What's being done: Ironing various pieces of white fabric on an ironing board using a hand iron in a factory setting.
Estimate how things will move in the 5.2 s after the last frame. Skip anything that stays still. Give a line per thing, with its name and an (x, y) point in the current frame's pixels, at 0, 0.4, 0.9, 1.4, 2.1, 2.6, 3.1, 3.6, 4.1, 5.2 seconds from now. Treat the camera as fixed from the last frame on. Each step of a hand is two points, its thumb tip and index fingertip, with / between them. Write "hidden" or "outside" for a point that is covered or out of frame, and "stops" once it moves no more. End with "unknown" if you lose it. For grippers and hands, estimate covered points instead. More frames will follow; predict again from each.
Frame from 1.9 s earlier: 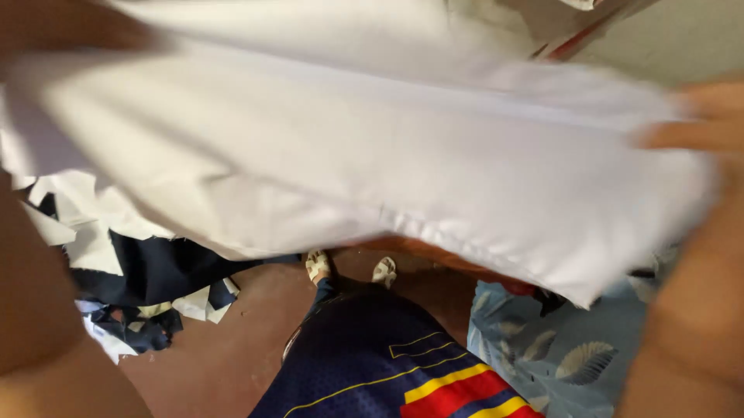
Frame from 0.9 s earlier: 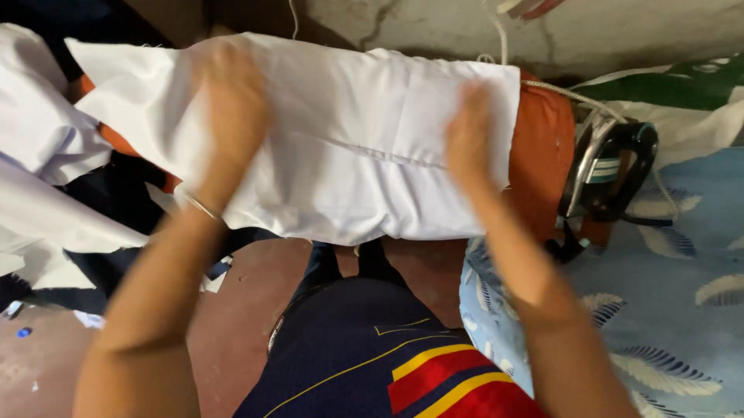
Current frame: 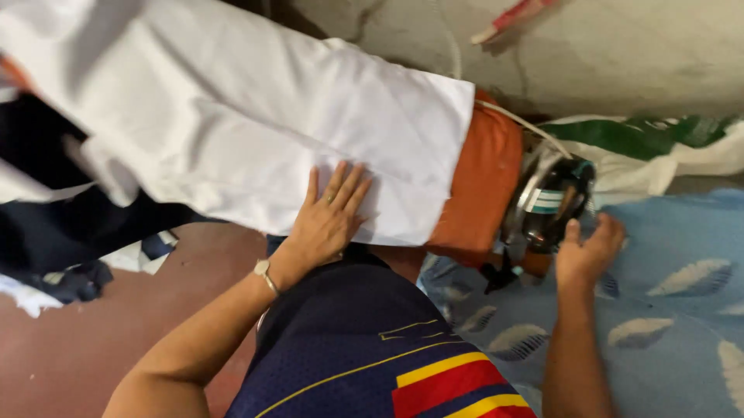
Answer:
white fabric garment piece: (267, 122) (342, 138) (279, 143) (258, 153) (264, 162) (254, 156) (231, 151) (212, 140) (209, 138) (258, 147)
red spray bottle with black trigger: (486, 271) (486, 271) (481, 278) (472, 321) (442, 280) (417, 267) (379, 249) (334, 232) (294, 211) (419, 240)
left hand: (363, 213)/(366, 174) (393, 222)/(391, 180) (391, 232)/(407, 200) (441, 330)/(462, 271) (390, 242)/(388, 199) (383, 236)/(379, 190) (352, 221)/(333, 174) (308, 200)/(272, 148) (268, 183)/(233, 126) (262, 132)/(245, 64)
right hand: (566, 217)/(594, 208) (455, 293)/(467, 292) (467, 287)/(486, 291) (453, 304)/(471, 283) (433, 248)/(419, 222) (407, 233)/(393, 214) (363, 210)/(349, 194) (320, 194)/(304, 180) (278, 171)/(260, 158) (420, 204)/(418, 172)

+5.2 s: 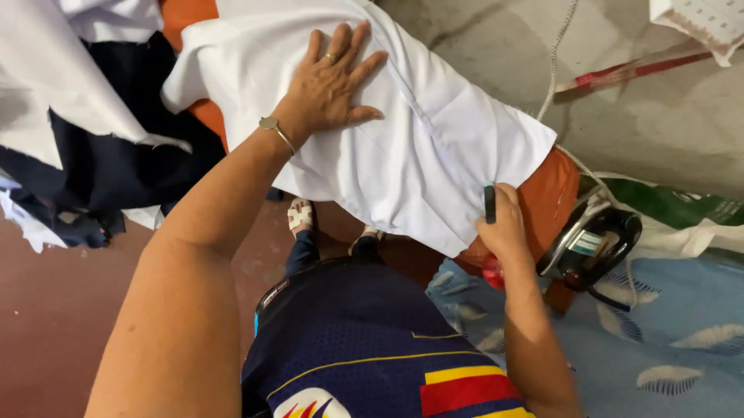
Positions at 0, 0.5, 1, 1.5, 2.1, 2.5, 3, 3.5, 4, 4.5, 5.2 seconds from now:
white fabric garment piece: (384, 128) (379, 116) (359, 116) (351, 107) (353, 120) (360, 125) (372, 122) (377, 135) (379, 147) (368, 128) (386, 132)
red spray bottle with black trigger: (494, 250) (545, 186) (495, 292) (493, 274) (488, 261) (487, 261) (486, 276) (494, 287) (512, 305) (480, 310) (467, 291)
left hand: (385, 116)/(384, 51) (410, 76)/(396, 14) (285, 181)/(260, 158) (295, 185)/(273, 169) (294, 184)/(290, 168) (236, 141)/(250, 123) (335, 205)/(331, 188) (341, 208)/(340, 195) (337, 215)/(325, 206) (322, 219)/(312, 211) (438, 259)/(454, 220)
right hand: (488, 218)/(492, 188) (551, 152)/(558, 120) (494, 271)/(495, 237) (487, 248)/(497, 230) (487, 232)/(501, 219) (487, 228)/(502, 217) (478, 260)/(477, 225) (489, 262)/(494, 250) (501, 274)/(507, 253) (475, 286)/(474, 263) (456, 262)/(453, 243)

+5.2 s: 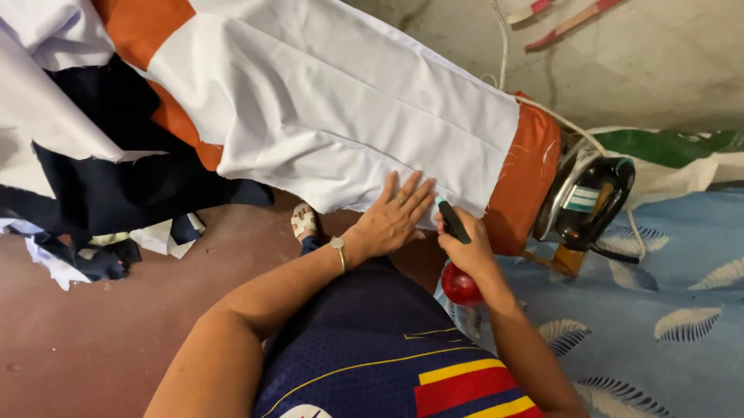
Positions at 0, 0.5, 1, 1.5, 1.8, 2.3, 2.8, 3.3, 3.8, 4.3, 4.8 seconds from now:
white fabric garment piece: (337, 110) (329, 113) (323, 104) (324, 98) (317, 94) (318, 97) (319, 97) (322, 102) (312, 96) (315, 90) (326, 99)
red spray bottle with black trigger: (459, 265) (416, 236) (376, 211) (362, 204) (352, 200) (325, 193) (382, 219) (390, 238) (415, 247) (387, 259) (456, 287)
left hand: (424, 237)/(434, 194) (391, 204)/(379, 157) (352, 178)/(325, 135) (307, 144)/(284, 92) (301, 152)/(257, 84) (299, 144)/(258, 73) (282, 118)/(245, 39) (353, 178)/(363, 144) (364, 146)/(368, 96) (377, 177)/(389, 134) (407, 208)/(429, 170)
right hand: (444, 238)/(438, 219) (403, 208)/(397, 196) (365, 186)/(356, 173) (359, 182)/(345, 163) (345, 181)/(331, 163) (313, 171)/(308, 155) (372, 191)/(367, 181) (386, 209)/(381, 190) (411, 217)/(410, 202) (369, 236)/(371, 215) (448, 264)/(454, 249)

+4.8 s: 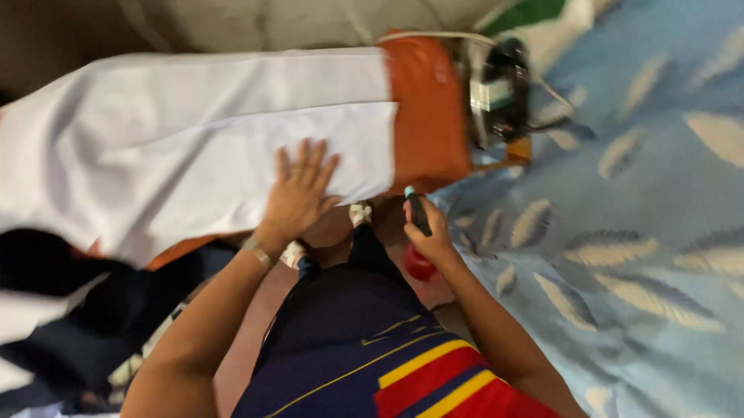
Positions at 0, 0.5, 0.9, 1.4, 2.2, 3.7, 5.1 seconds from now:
white fabric garment piece: (203, 151) (231, 138) (220, 144) (238, 156) (242, 153) (209, 150) (196, 156)
red spray bottle with black trigger: (418, 244) (483, 188) (478, 177) stops
black and teal hand iron: (499, 95) (499, 95) (499, 95) (499, 95) (439, 136) (303, 140) (268, 134)
left hand: (341, 199)/(339, 156) (354, 165)/(338, 126) (374, 167)/(357, 130) (372, 164)/(340, 125) (336, 149)/(292, 117) (228, 169)/(164, 163) (157, 149)/(152, 127)
right hand: (410, 223)/(407, 208) (477, 175)/(487, 174) (468, 187)/(479, 177) (530, 100)/(535, 88) (443, 125)/(460, 132) (288, 134)/(317, 132) (255, 128)/(267, 124)

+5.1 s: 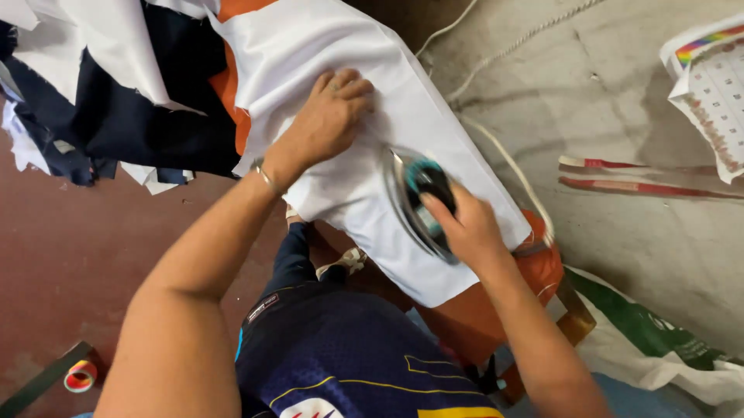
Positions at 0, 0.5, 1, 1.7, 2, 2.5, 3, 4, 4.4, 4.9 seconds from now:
white fabric garment piece: (366, 151) (368, 149) (354, 152) (360, 152) (375, 146) (368, 161) (374, 155) (374, 152) (371, 158) (364, 167)
black and teal hand iron: (423, 202) (429, 208) (384, 163) (363, 136) (451, 229) (379, 157) (430, 234) (448, 307) (505, 330) (510, 304)
left hand: (355, 120)/(371, 106) (345, 148)/(362, 75) (321, 135)/(340, 47) (317, 130)/(338, 39) (325, 130)/(341, 39) (317, 132)/(336, 42) (317, 132)/(334, 42) (291, 134)/(231, 93) (323, 208)/(317, 208) (274, 229)/(274, 216)
right hand: (428, 197)/(431, 196) (436, 204)/(435, 203) (386, 156)/(396, 157) (356, 117)/(375, 131) (455, 228)/(455, 217) (379, 145)/(393, 156) (432, 229)/(434, 223) (425, 323)/(448, 328) (518, 321)/(522, 345) (514, 292)/(528, 314)

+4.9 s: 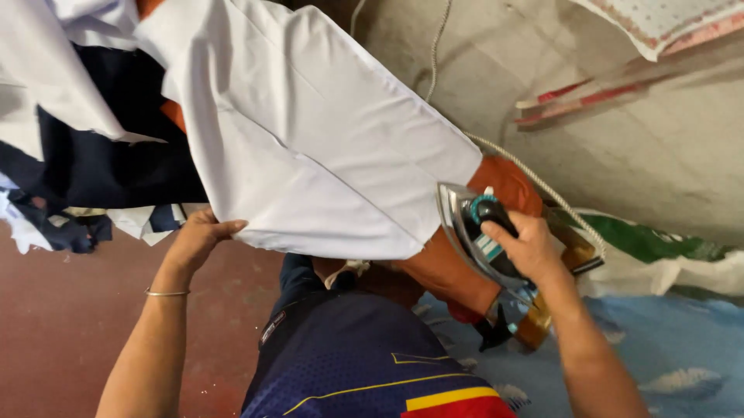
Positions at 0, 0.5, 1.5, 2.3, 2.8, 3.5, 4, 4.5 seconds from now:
white fabric garment piece: (314, 145) (300, 124) (294, 103) (318, 118) (302, 124) (318, 136) (351, 154) (346, 159)
black and teal hand iron: (486, 238) (376, 152) (341, 112) (431, 187) (307, 79) (522, 269) (438, 236) (284, 123)
left hand: (248, 226)/(246, 216) (171, 73)/(149, 66) (142, 27)/outside (342, 100)/(311, 54) (237, 61)/(198, 23) (408, 188)/(395, 142) (306, 127)/(277, 89) (237, 98)/(206, 60)
right hand: (486, 225)/(505, 243) (363, 133)/(390, 152) (328, 94)/(341, 99) (428, 179)/(434, 181) (287, 51)/(327, 72) (526, 246)/(539, 274) (433, 218)/(454, 230) (250, 86)/(293, 105)

